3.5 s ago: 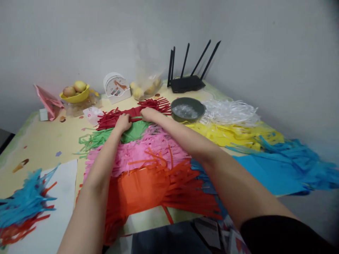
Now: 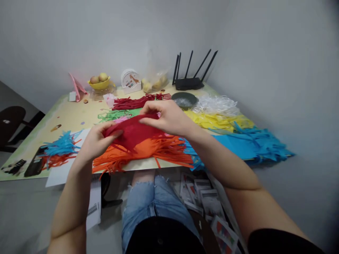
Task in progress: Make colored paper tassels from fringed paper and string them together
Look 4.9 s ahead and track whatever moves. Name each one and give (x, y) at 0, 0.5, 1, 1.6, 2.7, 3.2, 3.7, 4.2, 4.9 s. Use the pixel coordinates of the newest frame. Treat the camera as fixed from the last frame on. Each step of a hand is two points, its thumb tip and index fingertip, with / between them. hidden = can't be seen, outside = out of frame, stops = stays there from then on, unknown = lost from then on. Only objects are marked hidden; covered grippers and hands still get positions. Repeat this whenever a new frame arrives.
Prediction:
red fringed paper sheet: (132, 131) (132, 134) (137, 138) (137, 141) (135, 138) (138, 137) (140, 138) (139, 137) (137, 142)
left hand: (124, 131)/(122, 134) (114, 135)/(116, 131) (117, 151)/(124, 145) (121, 145)/(127, 133) (128, 142)/(124, 144) (132, 142)/(125, 146) (139, 141)/(137, 144) (125, 138)/(126, 136) (120, 146)/(119, 147)
right hand: (139, 122)/(143, 122) (148, 128)/(144, 124) (156, 128)/(158, 133) (147, 143)/(139, 131) (147, 139)/(152, 137) (146, 142)/(145, 134) (148, 139)/(150, 139) (153, 133)/(148, 130) (157, 135)/(155, 142)

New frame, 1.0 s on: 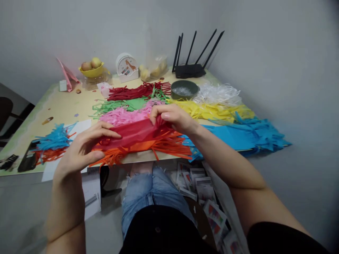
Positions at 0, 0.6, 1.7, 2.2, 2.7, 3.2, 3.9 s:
left hand: (111, 147)/(119, 140) (116, 139)/(122, 126) (123, 136)/(119, 139) (129, 136)/(121, 140) (136, 135)/(133, 138) (120, 132)/(121, 129) (115, 141)/(113, 141)
right hand: (155, 121)/(157, 126) (145, 137)/(136, 124) (145, 132)/(149, 130) (143, 136)/(142, 127) (145, 132)/(148, 132) (151, 126)/(146, 123) (155, 128)/(153, 136)

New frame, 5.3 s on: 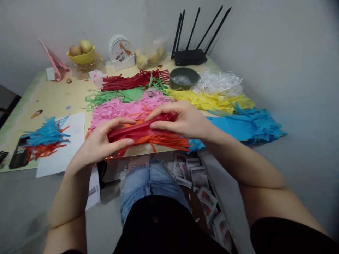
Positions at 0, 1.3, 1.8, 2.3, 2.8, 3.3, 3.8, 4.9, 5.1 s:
red fringed paper sheet: (137, 130) (135, 130) (136, 125) (133, 133) (132, 130) (136, 135) (136, 129) (141, 138) (142, 134)
left hand: (134, 138)/(135, 125) (121, 139)/(120, 142) (120, 130)/(118, 132) (124, 135)/(122, 137) (120, 134)/(118, 137) (126, 136)/(119, 144) (127, 134)/(126, 132) (135, 137)/(138, 138) (134, 136)/(142, 134)
right hand: (148, 127)/(145, 124) (153, 128)/(147, 128) (160, 121)/(151, 120) (141, 131)/(140, 131) (150, 129)/(141, 131) (151, 132)/(148, 137) (151, 128)/(145, 128) (155, 138)/(144, 138) (145, 135)/(141, 137)

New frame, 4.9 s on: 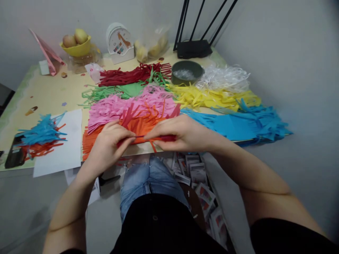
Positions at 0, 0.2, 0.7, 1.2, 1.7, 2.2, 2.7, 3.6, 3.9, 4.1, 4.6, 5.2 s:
red fringed paper sheet: (139, 140) (140, 136) (139, 126) (138, 116) (147, 121) (143, 127) (138, 138) (136, 141) (136, 140) (135, 140) (133, 140) (30, 115)
small clear plastic fastener: hidden hidden hidden hidden hidden (137, 107) (132, 119) (127, 128) (127, 128) (128, 130) hidden hidden
left hand: (134, 138)/(137, 139) (132, 138)/(141, 136) (133, 121)/(137, 116) (119, 99)/(124, 102) (133, 100)/(136, 103) (133, 107)/(133, 108) (130, 122)/(131, 123) (127, 130)/(125, 130) (126, 131)/(125, 130) (126, 132)/(125, 132) (124, 131)/(120, 132) (48, 126)/(49, 127)
right hand: (155, 141)/(143, 140) (144, 137)/(140, 138) (139, 118)/(136, 119) (163, 67)/(158, 69) (180, 70)/(178, 72) (140, 108)/(139, 108) (134, 122)/(133, 122) (129, 128)/(129, 128) (128, 128)/(129, 127) (128, 132)/(128, 129) (124, 123)/(125, 125) (130, 100)/(131, 104)

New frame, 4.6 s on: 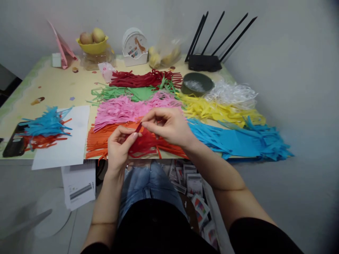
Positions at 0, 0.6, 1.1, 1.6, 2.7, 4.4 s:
red fringed paper sheet: (142, 143) (36, 103) (52, 113) stops
red fringed paper sheet: hidden hidden (136, 78) (136, 78) (149, 74) (133, 57)
left hand: (139, 133)/(133, 133) (55, 118)/(55, 119) (113, 87)/(113, 91) (138, 84)/(138, 85) (144, 80)/(143, 81) (118, 52)/(117, 51)
right hand: (142, 125)/(142, 127) (145, 102)/(144, 106) (147, 84)/(145, 85) unknown

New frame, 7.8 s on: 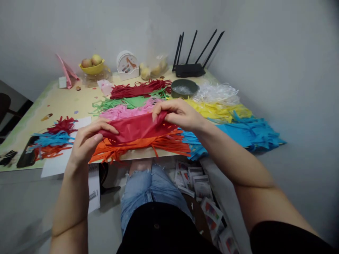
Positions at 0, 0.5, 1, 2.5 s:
red fringed paper sheet: (136, 128) (133, 132) (139, 130) (140, 133)
left hand: (105, 135)/(115, 135) (123, 141)/(119, 140) (132, 135)/(121, 136) (129, 137)/(123, 136)
right hand: (161, 120)/(156, 124) (147, 128)/(153, 129) (152, 128)/(157, 128) (152, 132)/(154, 132)

